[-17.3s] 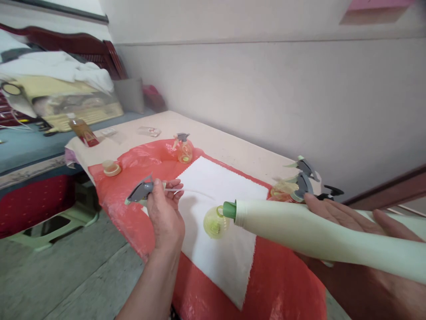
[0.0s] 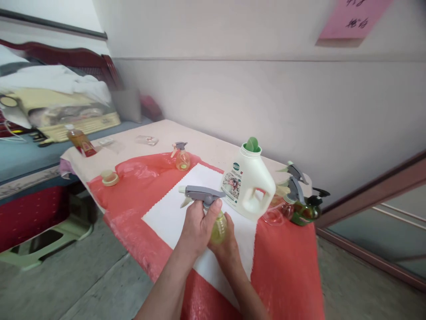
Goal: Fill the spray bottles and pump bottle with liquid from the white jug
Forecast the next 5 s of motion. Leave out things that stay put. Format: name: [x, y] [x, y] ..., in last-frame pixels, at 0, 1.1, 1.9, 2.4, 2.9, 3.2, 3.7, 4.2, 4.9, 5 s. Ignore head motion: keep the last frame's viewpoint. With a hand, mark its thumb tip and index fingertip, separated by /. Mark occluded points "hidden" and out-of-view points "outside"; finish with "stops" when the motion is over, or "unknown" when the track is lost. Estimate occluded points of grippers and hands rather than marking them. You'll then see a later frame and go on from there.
ribbed yellow spray bottle: hidden [238, 243] [223, 230] [225, 233] [220, 232] [240, 247] [322, 236] [310, 232] stops
grey spray head with pale green trigger: [202, 195] [207, 197] [184, 198] [190, 196] [186, 198] [229, 220] [360, 217] [329, 214] [334, 215] [334, 215]
left hand: [218, 201]/[219, 201] [222, 199]/[228, 206] [204, 195]/[207, 201] [209, 196]/[211, 202] [208, 195]/[211, 200] [256, 227]/[247, 216] [261, 236]/[245, 207] [257, 234]/[246, 209] [204, 178]/[199, 172] [193, 153]/[186, 147]

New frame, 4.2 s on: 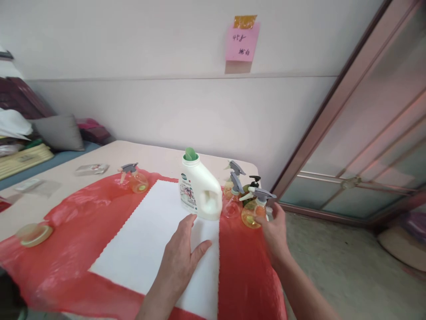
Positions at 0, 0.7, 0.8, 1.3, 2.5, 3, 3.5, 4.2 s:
smooth yellow spray bottle: [138, 182] [138, 182] [138, 182] [140, 184] [185, 255] [180, 262] [188, 244] [180, 254]
grey spray head with pink trigger: [128, 169] [128, 169] [128, 169] [112, 173] [147, 222] [130, 223] [63, 254] [71, 250]
left hand: [205, 238]/[195, 217] [153, 199]/[147, 195] [138, 176]/[129, 172] [115, 170]/[114, 170] [163, 215]/[170, 225] [146, 213]/[151, 222] [88, 229]/[97, 234] [96, 225]/[102, 231]
right hand: [261, 213]/[278, 204] [208, 242]/[206, 227] [208, 240]/[207, 226] [195, 243]/[194, 239] [181, 279]/[192, 238] [189, 278]/[185, 241] [183, 264]/[193, 231] [196, 224]/[209, 207]

